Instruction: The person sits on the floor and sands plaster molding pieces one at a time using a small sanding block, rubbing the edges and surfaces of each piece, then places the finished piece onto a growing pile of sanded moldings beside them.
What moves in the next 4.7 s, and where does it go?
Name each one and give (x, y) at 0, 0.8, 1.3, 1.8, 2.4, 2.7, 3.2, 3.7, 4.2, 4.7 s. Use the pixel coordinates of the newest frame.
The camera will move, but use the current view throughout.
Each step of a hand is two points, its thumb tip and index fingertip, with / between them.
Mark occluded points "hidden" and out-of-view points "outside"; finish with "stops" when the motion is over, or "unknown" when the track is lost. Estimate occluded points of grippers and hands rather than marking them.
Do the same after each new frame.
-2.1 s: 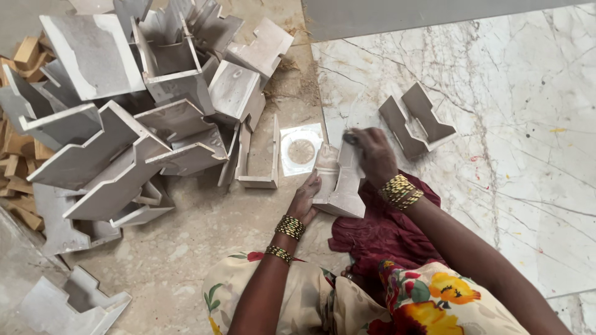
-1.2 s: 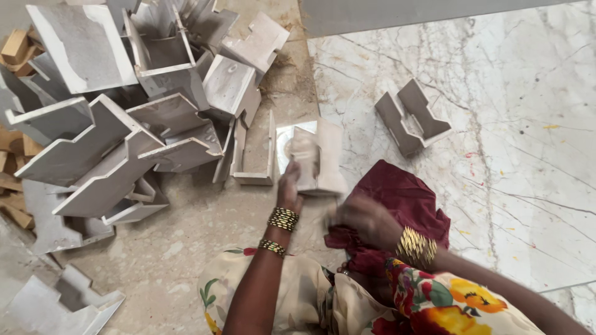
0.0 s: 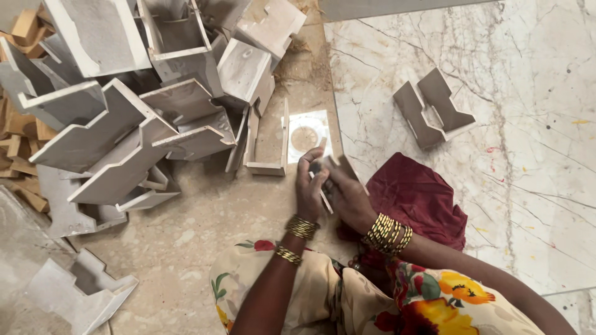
grey U-shaped plaster molding: (337, 182) (342, 165) (331, 163) (351, 178) (347, 178) (349, 171) (350, 172) (328, 159) (331, 166) (332, 161)
small dark sanding block: (323, 167) (330, 158) hidden hidden hidden hidden hidden hidden (337, 183) (333, 164)
left hand: (324, 167)/(315, 146) (364, 197)/(304, 143) (335, 170)/(301, 140) (349, 179)/(324, 142) (346, 179)/(317, 143) (354, 184)/(321, 142) (354, 183)/(321, 140) (337, 163)/(298, 133) (330, 166)/(295, 137) (334, 167)/(301, 139)
right hand: (326, 187)/(321, 163) (342, 165)/(332, 156) (336, 180)/(328, 161) (340, 197)/(330, 182) (354, 211)/(346, 191) (340, 198)/(337, 186) (354, 210)/(348, 189) (372, 214)/(360, 193) (347, 196)/(336, 176) (337, 183)/(331, 164)

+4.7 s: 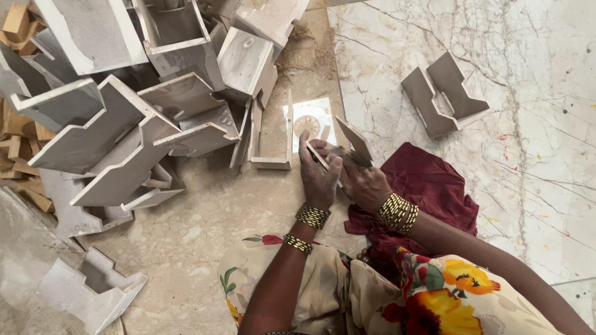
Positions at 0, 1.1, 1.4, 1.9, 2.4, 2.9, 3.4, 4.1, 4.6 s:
grey U-shaped plaster molding: (339, 153) (328, 160) (335, 161) (340, 159) (354, 151) (368, 156) (371, 138) (368, 149) (370, 155)
small dark sanding block: (339, 155) (416, 141) (428, 148) (301, 173) (366, 157) (360, 168) (362, 155) (357, 143) (363, 109)
left hand: (341, 159)/(306, 130) (391, 153)/(354, 105) (413, 143)/(383, 109) (289, 165)/(292, 154) (340, 155)/(326, 132) (335, 160)/(331, 162) (358, 181)/(351, 165) (365, 191)/(352, 169) (364, 193)/(352, 173)
right hand: (343, 175)/(337, 155) (431, 141)/(425, 126) (443, 148)/(434, 135) (374, 145)/(371, 124) (373, 157)/(373, 147) (360, 167)/(362, 155) (365, 157)/(365, 147) (362, 136)/(363, 133) (360, 109)/(360, 107)

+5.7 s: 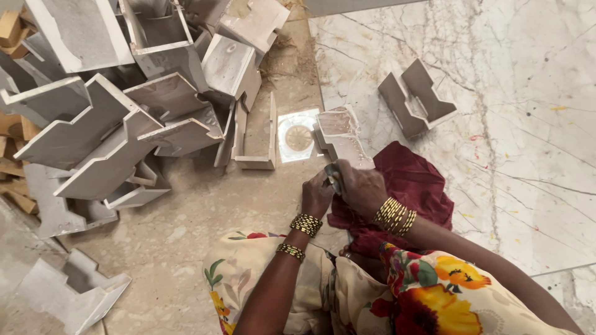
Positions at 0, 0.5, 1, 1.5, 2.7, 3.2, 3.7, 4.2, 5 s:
grey U-shaped plaster molding: (343, 141) (342, 143) (339, 163) (342, 169) (337, 166) (326, 163) (342, 158) (336, 167) (328, 159)
small dark sanding block: (333, 177) (338, 169) (385, 135) (358, 148) (357, 144) (345, 199) (403, 131) (346, 175) hidden
left hand: (341, 181)/(333, 171) (338, 185)/(332, 171) (315, 165)/(323, 161) (319, 171)/(330, 164) (306, 174)/(321, 168) (324, 168)/(316, 155) (351, 174)/(336, 159) (318, 154)/(306, 148) (345, 176)/(300, 146)
right hand: (338, 171)/(343, 162) (338, 169)/(341, 164) (393, 132)/(391, 132) (352, 149)/(368, 150) (353, 142)/(367, 146) (349, 194)/(357, 190) (405, 138)/(412, 138) (353, 177)/(352, 168) (336, 188)/(331, 173)

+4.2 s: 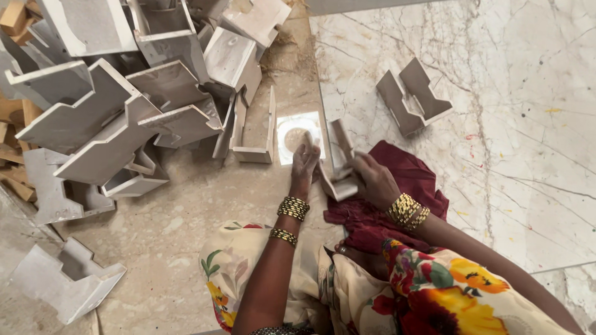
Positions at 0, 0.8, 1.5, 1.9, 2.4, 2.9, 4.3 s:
grey U-shaped plaster molding: (333, 164) (325, 155) (314, 154) (321, 152) (325, 159) (322, 152) (330, 160)
small dark sanding block: (343, 171) hidden hidden hidden hidden (377, 175) hidden
left hand: (316, 150)/(304, 145) (342, 172)/(298, 142) (328, 166)/(289, 145) (337, 164)/(293, 142) (340, 176)/(301, 144) (345, 163)/(289, 139) (328, 176)/(340, 167)
right hand: (350, 174)/(349, 164) (333, 184)/(328, 169) (320, 177)/(314, 158) (350, 189)/(341, 174) (324, 182)/(318, 164) (387, 174)/(377, 160) (351, 190)/(347, 167)

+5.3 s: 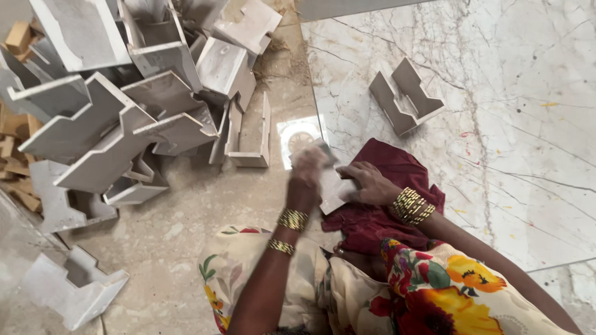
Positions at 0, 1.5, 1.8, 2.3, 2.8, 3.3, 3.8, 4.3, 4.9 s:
grey U-shaped plaster molding: (331, 181) (336, 185) (364, 160) (341, 162) (361, 146) (353, 153) (345, 147) (347, 144) (353, 138)
small dark sanding block: (323, 152) (332, 152) (314, 162) (349, 193) (362, 177) (314, 164) (297, 155) (316, 170) (322, 168)
left hand: (306, 170)/(319, 151) (322, 168)/(332, 150) (311, 168)/(313, 164) (343, 191)/(348, 188) (338, 190)/(354, 182) (313, 169)/(314, 162) (297, 159)/(300, 157) (309, 168)/(311, 171) (318, 169)/(321, 167)
right hand: (343, 196)/(338, 170) (342, 157)/(335, 163) (390, 127)/(366, 145) (353, 152)/(362, 148) (390, 120)/(385, 141) (366, 139)/(382, 126) (345, 168)/(358, 147) (349, 165)/(362, 142) (340, 176)/(353, 138)

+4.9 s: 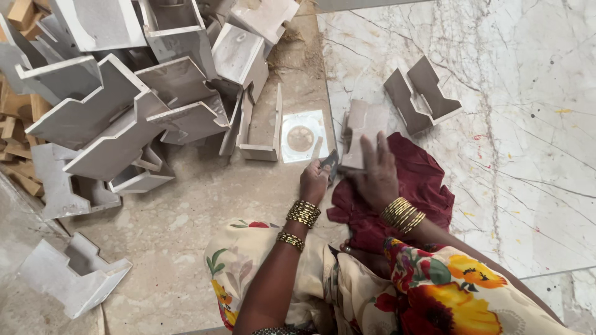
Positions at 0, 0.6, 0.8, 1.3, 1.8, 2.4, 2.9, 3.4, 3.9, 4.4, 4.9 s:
grey U-shaped plaster molding: (364, 136) (392, 133) (391, 128) (346, 154) (336, 157) (353, 156) (359, 151) (340, 163) (337, 161) (336, 162) (333, 155)
small dark sanding block: (329, 165) (335, 162) (326, 158) (374, 180) (346, 146) (332, 171) (343, 164) hidden hidden hidden hidden
left hand: (325, 165)/(328, 163) (328, 164)/(332, 159) (321, 159)/(323, 156) (360, 191)/(375, 181) (329, 159)/(338, 142) (326, 175)/(327, 163) (328, 164)/(326, 155) (317, 157)/(326, 153) (337, 169)/(314, 149) (336, 170)/(312, 145) (341, 167)/(309, 144)
right hand: (348, 174)/(365, 136) (387, 159)/(409, 136) (384, 162)/(388, 148) (364, 194)/(365, 165) (348, 198)/(352, 173) (343, 189)/(345, 179) (355, 157)/(353, 152) (327, 171)/(325, 151) (333, 194)/(328, 174) (334, 189)/(334, 179) (333, 185)/(328, 168)

